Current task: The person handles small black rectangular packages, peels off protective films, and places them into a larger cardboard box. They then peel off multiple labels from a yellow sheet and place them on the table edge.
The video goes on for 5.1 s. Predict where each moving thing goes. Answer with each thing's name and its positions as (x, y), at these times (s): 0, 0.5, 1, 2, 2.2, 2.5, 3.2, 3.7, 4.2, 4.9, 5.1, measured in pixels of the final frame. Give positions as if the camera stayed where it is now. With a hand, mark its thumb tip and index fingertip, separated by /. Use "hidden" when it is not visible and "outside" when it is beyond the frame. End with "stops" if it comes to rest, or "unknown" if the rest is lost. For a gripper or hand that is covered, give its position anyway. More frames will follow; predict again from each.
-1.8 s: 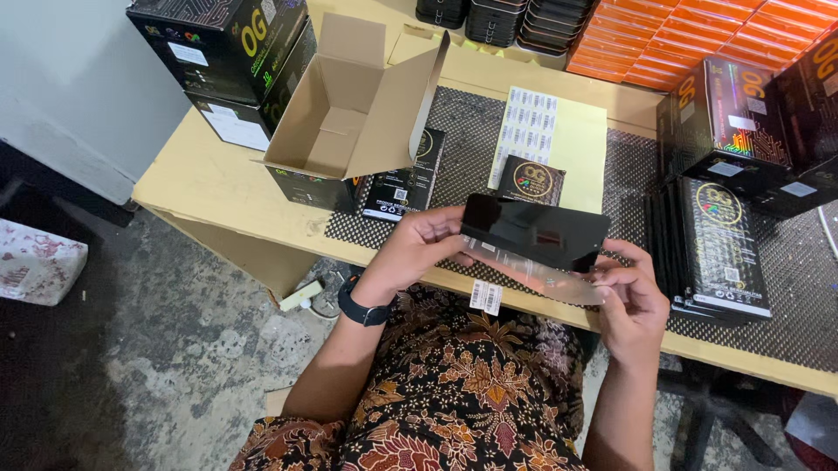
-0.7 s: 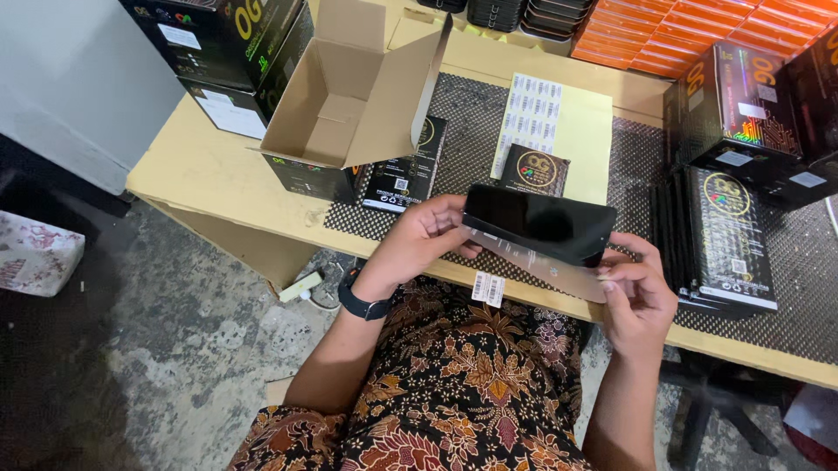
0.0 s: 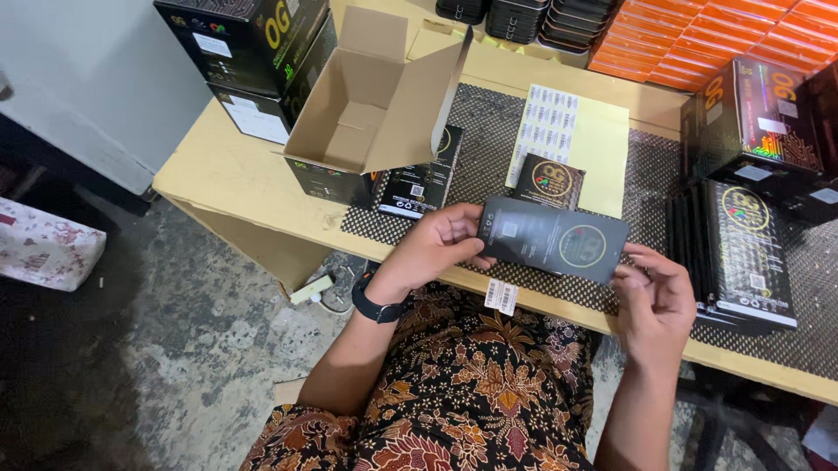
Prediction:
phone screen with printed film: (553, 239) (548, 258) (539, 265) (545, 269) (547, 269) (554, 273) (553, 263) (531, 200) (531, 196) (617, 194) (602, 189)
left hand: (486, 251)/(497, 226) (483, 241)/(490, 238) (477, 228)/(486, 233) (486, 236)/(497, 239) (489, 239)/(499, 244) (492, 244)/(503, 244) (488, 239)/(497, 241) (485, 247)/(477, 232) (487, 250)/(481, 228) (552, 258)/(541, 224) (553, 255)/(563, 196)
right hand: (627, 283)/(640, 269) (622, 294)/(621, 287) (611, 312)/(607, 304) (621, 288)/(618, 289) (629, 282)/(624, 281) (640, 280)/(639, 278) (641, 292)/(635, 297) (596, 298)/(590, 263) (570, 244)/(583, 185) (584, 254)/(601, 223) (568, 248)/(585, 217)

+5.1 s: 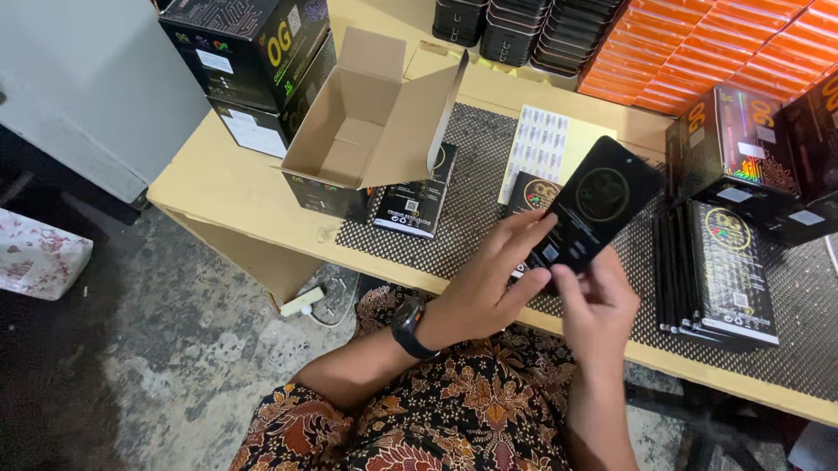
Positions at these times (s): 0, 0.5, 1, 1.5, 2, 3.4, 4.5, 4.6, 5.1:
phone screen with printed film: (592, 212) (489, 201) (501, 218) (509, 229) (510, 227) (662, 333) (732, 348) (727, 345) (701, 324)
black OG bubble sleeve: (530, 203) (530, 203) (530, 203) (530, 203) (530, 203) (530, 203) (549, 268) (556, 271) (639, 286)
small white barcode label: (501, 318) (501, 318) (522, 311) (504, 236) (504, 237) hidden hidden hidden hidden
left hand: (545, 275)/(554, 219) (476, 271)/(495, 232) (480, 279)/(502, 248) (459, 297)/(496, 239) (470, 306)/(513, 248) (610, 389)/(651, 315) (551, 339)/(597, 253) (544, 340)/(601, 269) (606, 361)/(651, 266)
right hand: (560, 268)/(575, 239) (537, 373)/(526, 355) (543, 362)/(526, 340) (509, 230)/(529, 229) (517, 224)/(572, 212) (628, 351)/(661, 304) (692, 358)/(744, 316) (688, 357)/(739, 318) (674, 347)/(696, 299)

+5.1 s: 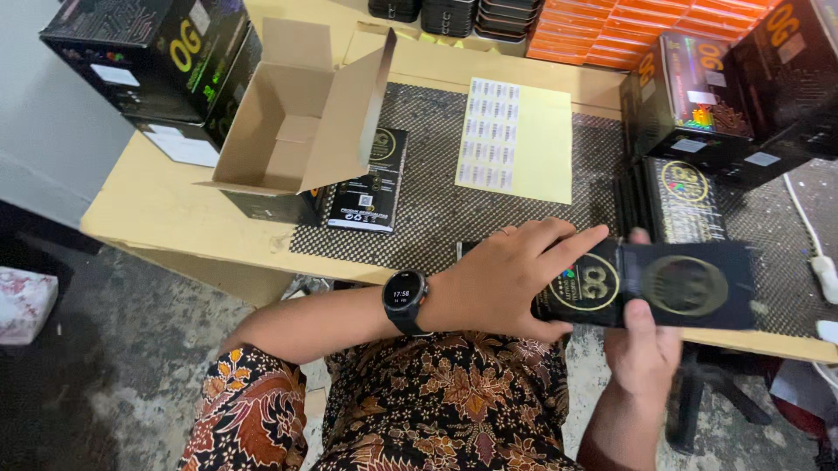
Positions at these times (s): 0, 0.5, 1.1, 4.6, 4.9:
black OG bubble sleeve: (557, 279) (663, 246) (699, 216) (700, 223) (700, 223)
black OG bubble sleeve: (368, 181) (368, 181) (368, 181) (472, 176) (486, 174)
left hand: (571, 336)/(602, 235) (597, 293)/(607, 185) (564, 278)/(536, 289) unknown
right hand: (636, 311)/(655, 259) (670, 291)/(716, 273) (705, 214)/(724, 264) (513, 170)/(516, 136) (536, 162)/(534, 131)

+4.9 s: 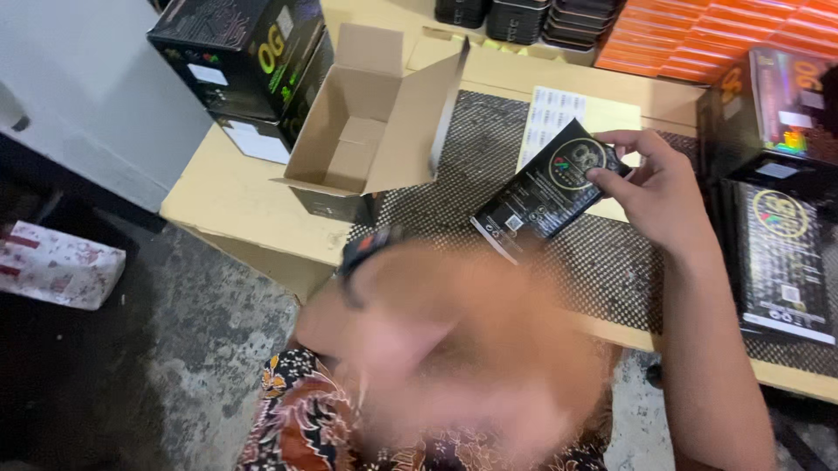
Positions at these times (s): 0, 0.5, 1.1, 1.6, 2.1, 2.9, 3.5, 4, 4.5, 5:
black OG bubble sleeve: (550, 191) (573, 209) (565, 237) (491, 217) stops
phone screen with printed film: hidden hidden (659, 270) (669, 277) (564, 224) (535, 209) (529, 195) (524, 197) (535, 199) (548, 204)
left hand: (594, 290)/(640, 287) (577, 258)/(611, 172) (567, 239)/(623, 217) (556, 281)/(582, 208) (517, 298)/(550, 225) (523, 298)/(512, 212) (529, 280)/(513, 192) (523, 269)/(516, 196) (540, 294)/(521, 210) (535, 291)/(530, 212)
right hand: (599, 179)/(600, 147) (644, 226)/(654, 217) (655, 286)/(665, 302) (731, 276)/(735, 292) (741, 304)/(807, 259) (543, 308)/(538, 305) (532, 318)/(531, 305) (532, 365)/(530, 346) (531, 313)/(539, 297) (547, 276)/(594, 224)

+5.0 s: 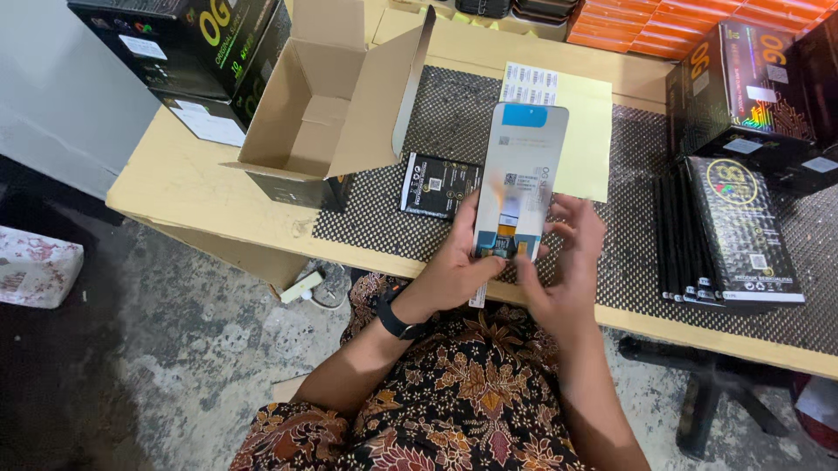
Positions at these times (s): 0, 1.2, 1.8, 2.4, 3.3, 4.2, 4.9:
phone screen with printed film: (520, 182) (609, 204) (594, 217) (583, 203) (548, 218) (534, 235) (536, 257)
left hand: (509, 272)/(502, 191) (534, 262)/(579, 221) (516, 262)/(523, 227) (520, 274)/(523, 259) (475, 265)/(484, 251) (460, 249)/(479, 227) (467, 253)/(474, 249)
right hand: (521, 257)/(567, 201) (571, 256)/(558, 229) (602, 253)/(608, 242) (678, 186)/(687, 189) (640, 313)/(643, 302) (609, 293)/(608, 290) (616, 294)/(617, 287)

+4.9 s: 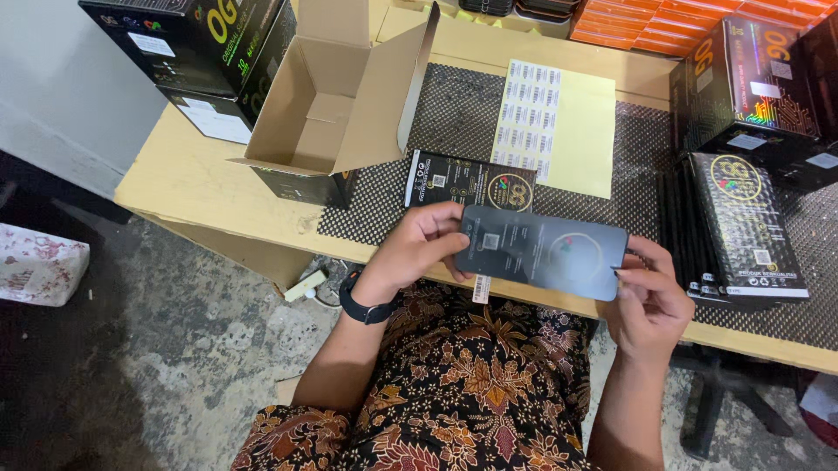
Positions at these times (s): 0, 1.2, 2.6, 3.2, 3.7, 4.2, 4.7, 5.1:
phone screen with printed film: (541, 251) (551, 264) (519, 183) (527, 181) (526, 179) (618, 192) (537, 227) (478, 195)
left hand: (472, 247)/(478, 243) (482, 247)/(495, 246) (465, 238)/(466, 222) (471, 236)/(470, 219) (471, 235)/(468, 221) (535, 256)/(552, 246) (515, 254)/(539, 235) (451, 218)/(474, 200)
right hand: (621, 288)/(622, 281) (646, 266)/(642, 269) (633, 220)/(664, 163) unknown

